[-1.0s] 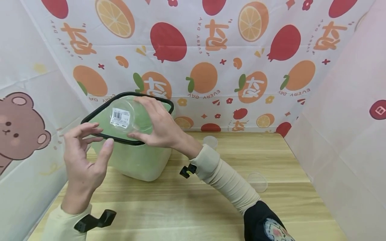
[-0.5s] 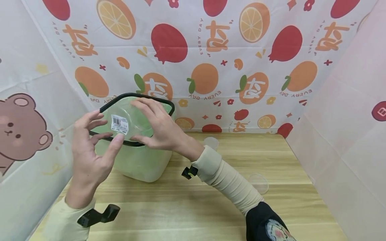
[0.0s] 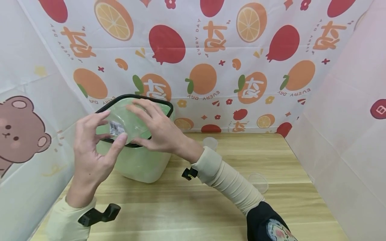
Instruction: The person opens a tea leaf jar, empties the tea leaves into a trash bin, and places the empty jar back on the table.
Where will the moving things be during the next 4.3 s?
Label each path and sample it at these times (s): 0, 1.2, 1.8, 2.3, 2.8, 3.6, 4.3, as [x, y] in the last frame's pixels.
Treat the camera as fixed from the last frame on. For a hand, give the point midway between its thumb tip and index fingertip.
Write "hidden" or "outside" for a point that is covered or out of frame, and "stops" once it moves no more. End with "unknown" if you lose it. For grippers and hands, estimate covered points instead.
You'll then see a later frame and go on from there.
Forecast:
short clear jar with label: [127, 123] [123, 124] [122, 123] [127, 129] [131, 137] [157, 154] [201, 175]
left hand: [105, 125] [103, 128] [103, 131] [106, 135] [118, 138] [145, 161] [189, 183]
right hand: [117, 124] [115, 125] [121, 119] [128, 121] [134, 123] [167, 125] [208, 133]

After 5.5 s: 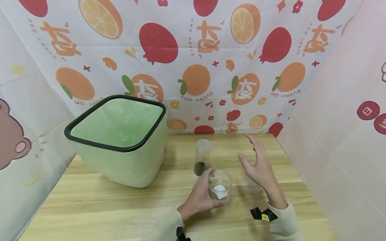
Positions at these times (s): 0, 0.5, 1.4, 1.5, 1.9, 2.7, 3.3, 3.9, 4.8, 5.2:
short clear jar with label: [220, 185] [226, 181] [230, 182] [231, 182] [232, 182] [232, 188] stops
left hand: [210, 186] [214, 186] [218, 183] [219, 183] [219, 181] [211, 188] [194, 191] [166, 193] [151, 201] [150, 201]
right hand: [232, 146] [241, 146] [242, 150] [242, 150] [238, 150] [229, 147] [222, 146] [206, 144] [193, 149] [192, 149]

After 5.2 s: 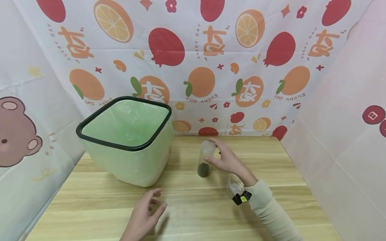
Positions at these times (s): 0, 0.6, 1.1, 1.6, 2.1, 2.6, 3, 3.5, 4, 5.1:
tall clear tea leaf jar: [205, 159] [206, 158] [208, 158] [206, 159] [201, 158] [195, 164] [192, 168] [190, 172] [188, 174] [189, 177]
small translucent screw cap: [207, 146] [208, 145] [211, 144] [212, 143] [209, 144] [206, 149] [204, 152] [203, 156] [202, 159] [207, 164]
left hand: [154, 198] [155, 196] [158, 196] [160, 189] [169, 182] [172, 178] [174, 178] [176, 179] [175, 178] [174, 181]
right hand: [196, 149] [197, 148] [199, 146] [199, 145] [196, 146] [192, 151] [190, 154] [189, 158] [187, 160] [190, 164]

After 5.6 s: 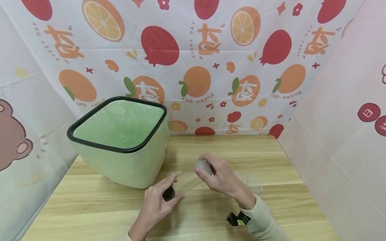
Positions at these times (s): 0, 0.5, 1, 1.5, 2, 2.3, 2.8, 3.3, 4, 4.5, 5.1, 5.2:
tall clear tea leaf jar: [186, 181] [186, 185] [182, 182] [184, 184] [184, 184] [183, 184] [183, 186] [183, 188] [179, 187] [173, 187] stops
small translucent screw cap: [204, 167] [203, 172] [200, 167] [205, 174] [203, 171] [203, 171] [203, 176] [203, 180] [209, 172] [207, 174] [206, 185] [207, 187]
left hand: [172, 187] [173, 191] [168, 187] [168, 189] [167, 189] [166, 189] [166, 192] [166, 195] [162, 195] [158, 196] stops
right hand: [187, 168] [186, 172] [188, 169] [188, 167] [187, 173] [187, 172] [188, 181] [190, 185] [197, 176] [191, 174] [192, 186] [193, 188]

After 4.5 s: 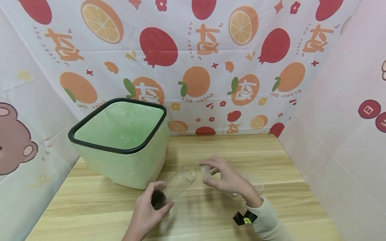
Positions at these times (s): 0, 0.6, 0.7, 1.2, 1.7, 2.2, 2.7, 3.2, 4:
tall clear tea leaf jar: [174, 187] [172, 188] [172, 188] [172, 188] [172, 188] [171, 186] [165, 185] [155, 179] [124, 167]
small translucent screw cap: [207, 173] [206, 184] [207, 186] [206, 191] [207, 190] [208, 190] stops
left hand: [159, 195] [158, 196] [159, 196] [159, 196] [160, 195] [159, 194] [153, 192] [142, 188] [107, 178]
right hand: [191, 174] [193, 186] [193, 187] [195, 191] [197, 191] [192, 183] [191, 175] [190, 171] [190, 164]

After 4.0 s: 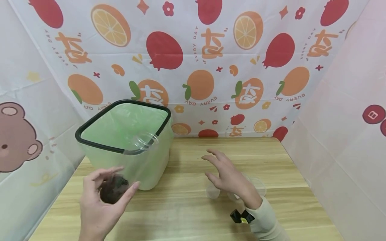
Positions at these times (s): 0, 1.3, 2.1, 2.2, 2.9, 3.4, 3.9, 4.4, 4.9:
tall clear tea leaf jar: [130, 167] [92, 154] [85, 150] [85, 150] [83, 145] [89, 143] [93, 140] [99, 139] [103, 138]
left hand: [113, 178] [70, 170] [54, 160] [52, 159] [49, 151] [56, 145] [68, 140] [74, 135] [79, 133]

